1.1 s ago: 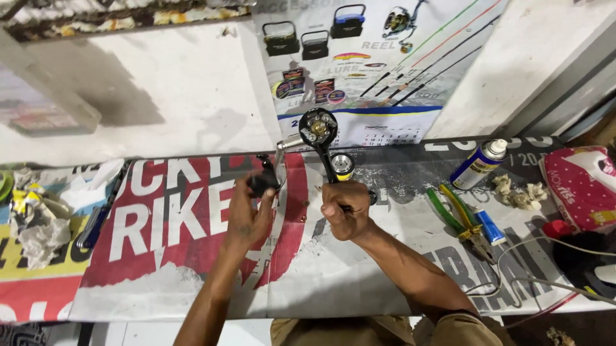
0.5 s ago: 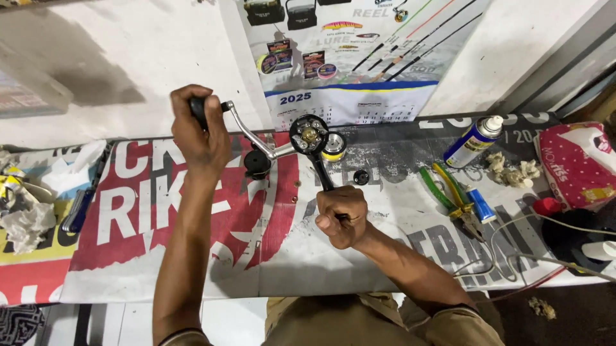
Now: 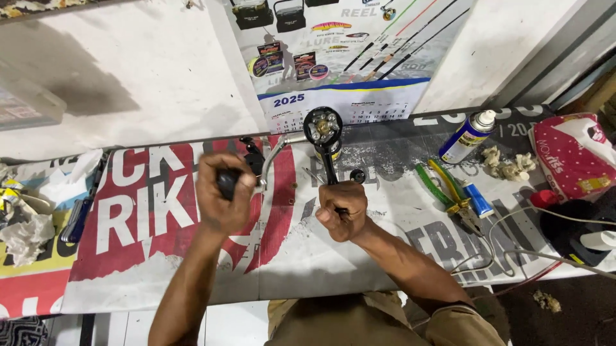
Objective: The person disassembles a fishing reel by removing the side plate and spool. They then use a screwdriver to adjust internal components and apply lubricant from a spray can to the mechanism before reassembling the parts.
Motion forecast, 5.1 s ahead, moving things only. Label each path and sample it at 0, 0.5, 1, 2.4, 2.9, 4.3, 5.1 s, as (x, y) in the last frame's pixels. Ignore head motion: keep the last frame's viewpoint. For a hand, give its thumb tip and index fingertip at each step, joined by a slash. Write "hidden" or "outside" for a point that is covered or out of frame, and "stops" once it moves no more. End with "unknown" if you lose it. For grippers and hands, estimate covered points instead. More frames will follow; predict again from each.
black spinning fishing reel: (322, 129) (316, 127) (319, 137) (274, 143) (274, 138) (270, 131) (274, 116)
left hand: (251, 173)/(241, 166) (263, 155)/(262, 153) (228, 133)/(216, 115) (244, 133)/(277, 124) (250, 127)/(279, 121) (253, 115)/(282, 111) (249, 94)/(289, 101)
right hand: (318, 208)/(334, 220) (321, 211)/(335, 222) (319, 214)/(336, 227) (291, 211)/(280, 153) (284, 203)/(277, 152) (275, 145)/(276, 113) (290, 124)/(286, 111)

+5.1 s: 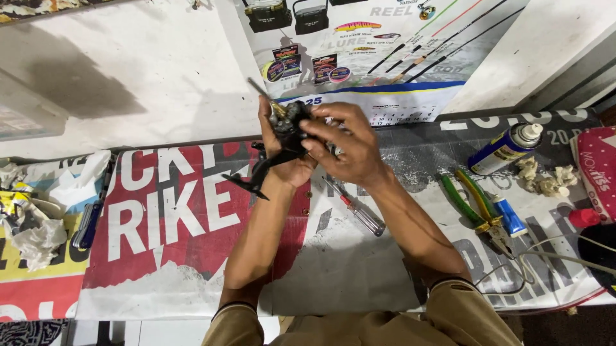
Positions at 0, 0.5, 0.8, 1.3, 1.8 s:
black spinning fishing reel: (290, 131) (281, 130) (278, 129) (269, 137) (268, 139)
left hand: (261, 103)/(307, 114) (267, 103)/(305, 97) (262, 112)/(305, 90) (249, 106)/(296, 75) (256, 105)/(300, 77)
right hand: (308, 140)/(304, 126) (301, 144)/(298, 127) (291, 149)/(295, 125) (301, 152)/(299, 132) (286, 165)/(288, 138)

